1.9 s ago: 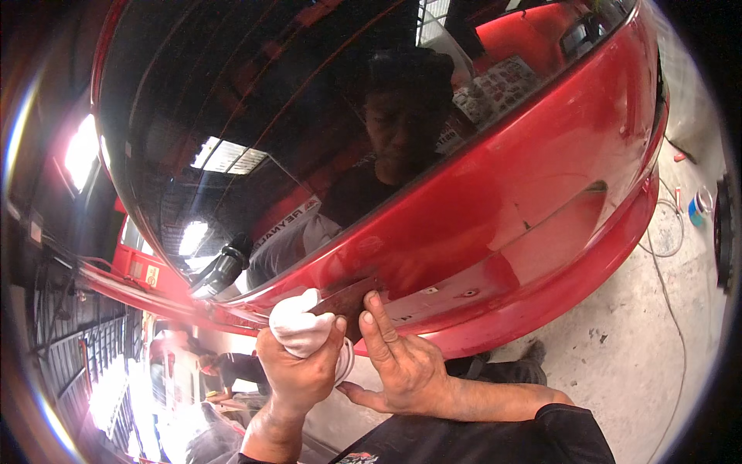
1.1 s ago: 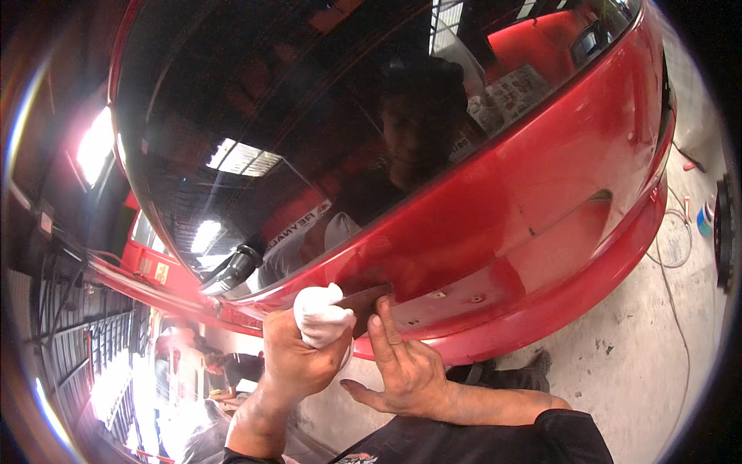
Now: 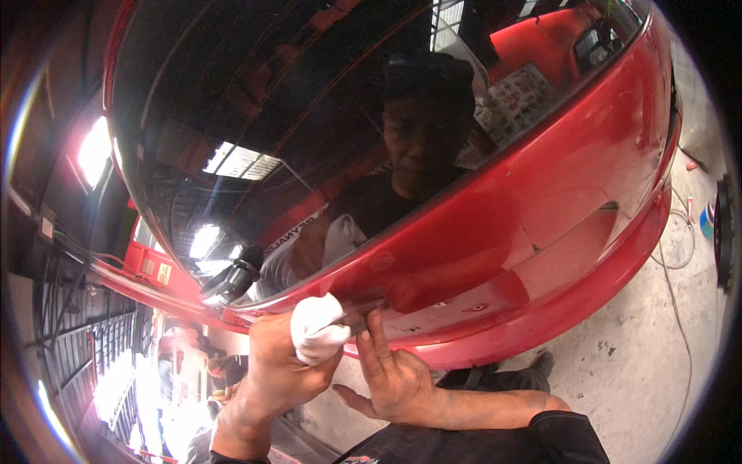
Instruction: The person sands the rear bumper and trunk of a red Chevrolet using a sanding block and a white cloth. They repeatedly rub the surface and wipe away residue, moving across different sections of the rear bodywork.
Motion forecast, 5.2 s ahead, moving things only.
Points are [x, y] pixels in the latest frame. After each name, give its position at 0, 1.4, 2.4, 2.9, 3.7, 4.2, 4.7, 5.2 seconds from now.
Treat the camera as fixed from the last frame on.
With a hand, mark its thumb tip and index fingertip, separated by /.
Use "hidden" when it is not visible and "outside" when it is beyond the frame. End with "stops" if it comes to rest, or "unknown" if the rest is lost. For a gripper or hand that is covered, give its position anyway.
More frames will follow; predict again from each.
rusty rectangular metal scraper: [357, 318] [403, 410] [436, 313] [410, 302] [404, 300] [407, 306] [401, 311] [403, 306]
white cloth: [319, 329] [387, 425] [442, 356] [428, 345] [407, 347] [404, 354] [397, 357] [402, 351]
left hand: [341, 339]/[343, 321] [399, 416]/[393, 414] [437, 334]/[441, 341] [417, 320]/[427, 328] [410, 324]/[413, 327] [402, 331]/[396, 331] [399, 334]/[385, 330] [406, 327]/[394, 326]
right hand: [342, 386]/[369, 329] [402, 315]/[359, 259] [461, 318]/[471, 310] [431, 299]/[451, 295] [420, 304]/[416, 312] [412, 314]/[408, 314] [412, 314]/[406, 318] [416, 308]/[409, 318]

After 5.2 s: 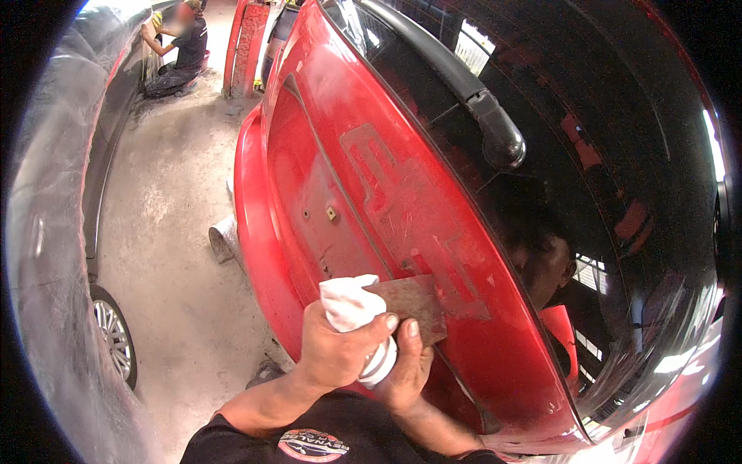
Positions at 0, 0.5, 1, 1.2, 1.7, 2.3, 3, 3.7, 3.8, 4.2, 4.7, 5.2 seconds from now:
rusty rectangular metal scraper: [409, 306] [410, 303] [405, 299] [410, 303] [406, 294] [408, 306] [418, 331] [428, 307] [422, 309] [436, 293] [436, 295] [403, 309]
white cloth: [356, 314] [358, 310] [349, 309] [355, 311] [349, 305] [354, 311] [366, 335] [371, 308] [366, 310] [377, 298] [376, 300] [349, 319]
left hand: [392, 317]/[381, 298] [393, 312]/[385, 310] [387, 308]/[374, 294] [387, 312]/[373, 283] [386, 305]/[375, 289] [388, 317]/[378, 296] [404, 338]/[399, 337] [407, 317]/[398, 314] [400, 317]/[391, 318] [411, 311]/[402, 314] [414, 305]/[403, 311] [382, 308]/[372, 298]
right hand: [414, 323]/[384, 303] [416, 319]/[382, 299] [410, 317]/[379, 301] [412, 316]/[381, 296] [409, 311]/[374, 297] [409, 321]/[384, 304] [420, 341]/[395, 326] [430, 323]/[399, 302] [423, 325]/[393, 307] [432, 316]/[395, 302] [442, 310]/[396, 297] [409, 316]/[377, 302]

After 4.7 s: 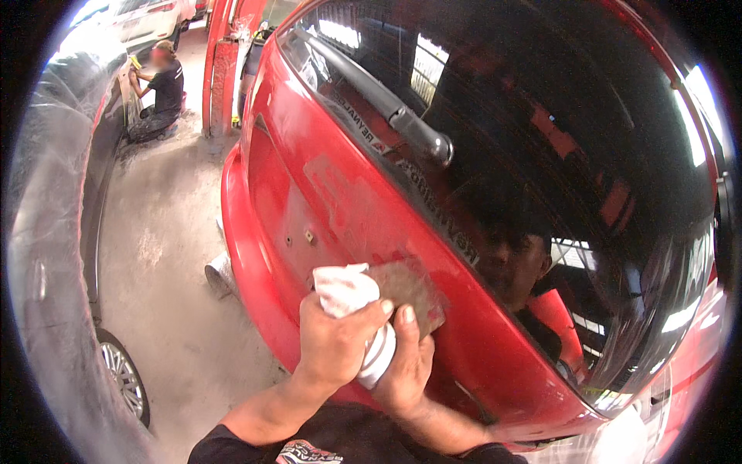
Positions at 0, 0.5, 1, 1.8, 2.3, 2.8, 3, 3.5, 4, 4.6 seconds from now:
rusty rectangular metal scraper: [406, 295] [378, 311] [371, 304] [232, 288] [205, 338] [284, 426] [306, 442] [301, 302] [345, 253] [345, 244]
white cloth: [351, 304] [329, 322] [326, 315] [230, 325] [204, 367] [257, 435] [281, 449] [267, 311] [296, 251] [287, 244]
left hand: [386, 305]/[376, 311] [358, 311]/[348, 303] [347, 311]/[341, 302] [221, 299]/[221, 293] [195, 349]/[192, 346] [274, 438]/[263, 420] [301, 451]/[294, 452] [284, 306]/[280, 314] [316, 277]/[318, 265] [308, 284]/[313, 256]
right hand: [413, 308]/[373, 302] [384, 316]/[356, 308] [370, 318]/[338, 311] [384, 314]/[437, 265] [338, 299]/[351, 248] [293, 423]/[292, 403] [321, 430]/[317, 434] [285, 382]/[290, 360] [249, 293]/[281, 238] [241, 273]/[271, 220]

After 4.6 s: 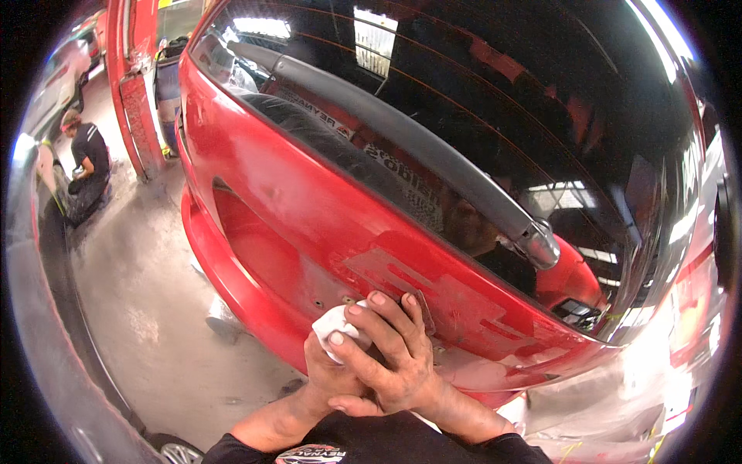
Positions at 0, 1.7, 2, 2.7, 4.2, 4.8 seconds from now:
rusty rectangular metal scraper: [415, 316] [387, 328] [385, 325] hidden [399, 430] [411, 399]
white cloth: [337, 329] [299, 329] [298, 327] [336, 344] [375, 460] [375, 409]
left hand: [384, 361]/[375, 332] [338, 352]/[340, 317] [341, 356]/[340, 320] [363, 365]/[367, 341] [389, 448]/[379, 453] [400, 404]/[392, 399]
right hand: [335, 407]/[334, 342] [316, 408]/[325, 346] [318, 405]/[323, 348] [342, 412]/[353, 363] [438, 437]/[429, 414] [437, 386]/[431, 383]

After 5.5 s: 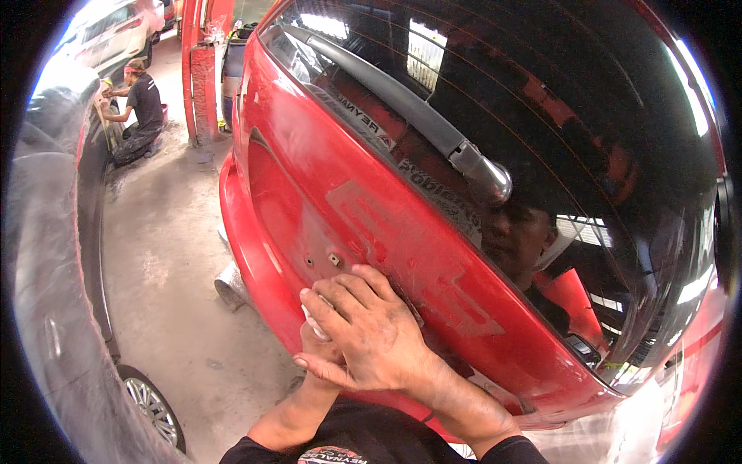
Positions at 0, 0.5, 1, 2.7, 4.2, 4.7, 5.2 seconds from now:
rusty rectangular metal scraper: [408, 311] [424, 324] [421, 319] hidden hidden hidden hidden
white cloth: [314, 321] [331, 339] [329, 339] hidden [328, 329] [329, 335] [386, 331]
left hand: [375, 335]/[370, 328] [374, 351]/[370, 337] [371, 355]/[366, 332] [317, 320]/[330, 294] [335, 330]/[366, 319] [335, 333]/[361, 324] [380, 323]/[410, 314]
right hand: [309, 361]/[313, 294] [333, 362]/[331, 307] [333, 362]/[328, 307] [298, 339]/[310, 281] [375, 379]/[395, 321] [383, 384]/[407, 327] [393, 372]/[435, 308]

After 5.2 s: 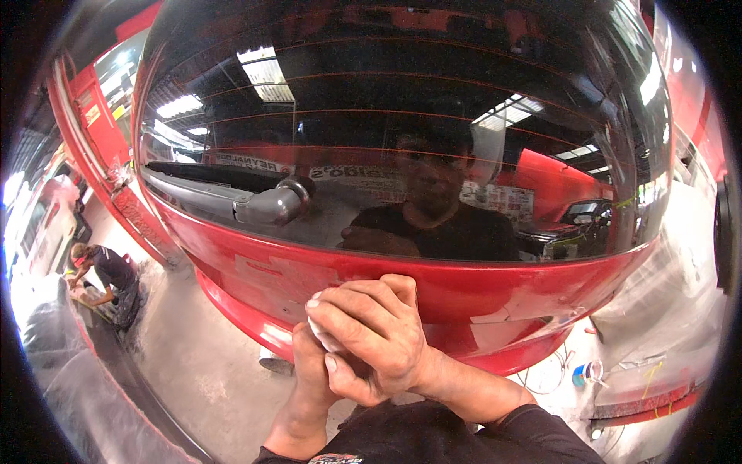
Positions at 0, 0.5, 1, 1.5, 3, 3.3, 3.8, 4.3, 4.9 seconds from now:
rusty rectangular metal scraper: hidden [298, 375] [291, 416] [237, 371] [264, 282] [265, 279] [271, 281] [274, 283] [268, 280]
white cloth: [323, 334] [277, 392] [277, 436] [231, 390] [221, 291] [220, 292] [225, 296] [230, 298] [222, 292]
left hand: [313, 331]/[337, 310] [293, 387]/[279, 378] [288, 429]/[276, 424] [232, 381]/[225, 377] [248, 298]/[240, 277] [249, 297]/[232, 271] [256, 299]/[241, 275] [261, 302]/[248, 280] [255, 297]/[237, 271]
right hand: [330, 365]/[315, 306] [445, 351]/[500, 298] [344, 342]/[326, 292] [251, 286]/[236, 240] [218, 356]/[254, 304] [221, 361]/[255, 303] [227, 370]/[268, 305] [229, 375]/[272, 308] [222, 372]/[263, 308]

